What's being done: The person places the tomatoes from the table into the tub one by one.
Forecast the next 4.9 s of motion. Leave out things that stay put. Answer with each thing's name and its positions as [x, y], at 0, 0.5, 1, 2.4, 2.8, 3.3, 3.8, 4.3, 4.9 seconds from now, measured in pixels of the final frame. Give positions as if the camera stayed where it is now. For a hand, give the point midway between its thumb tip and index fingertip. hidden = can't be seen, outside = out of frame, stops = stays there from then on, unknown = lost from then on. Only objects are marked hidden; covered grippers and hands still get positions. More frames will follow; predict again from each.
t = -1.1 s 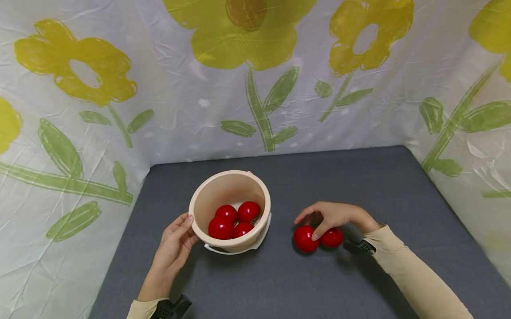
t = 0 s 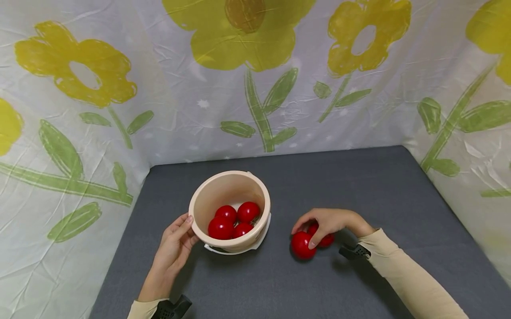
red tomato: [303, 245] [311, 265] [335, 262] stops
red tomato: [322, 236] [321, 235] [320, 232] [305, 191] [280, 175] [244, 175] [225, 182] [220, 193] [247, 215]
right hand: [296, 239] [295, 237] [308, 229] [299, 188] [275, 171] [238, 170] [217, 177] [213, 190] [213, 195]

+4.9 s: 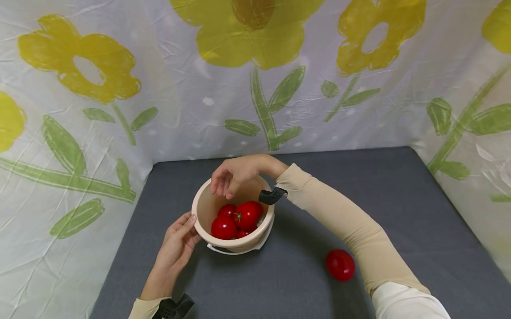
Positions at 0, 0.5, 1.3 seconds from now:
right hand: [217, 195] [218, 198] [280, 189]

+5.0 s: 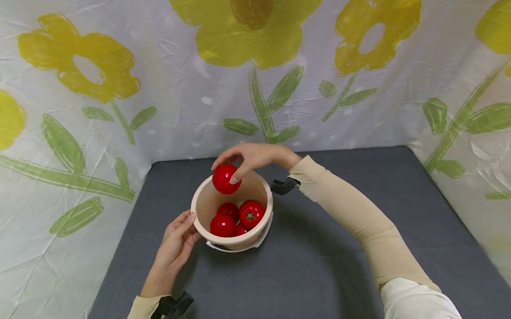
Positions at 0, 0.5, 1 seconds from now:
red tomato: [226, 178] [220, 187] [221, 194]
right hand: [219, 175] [211, 184] [213, 192]

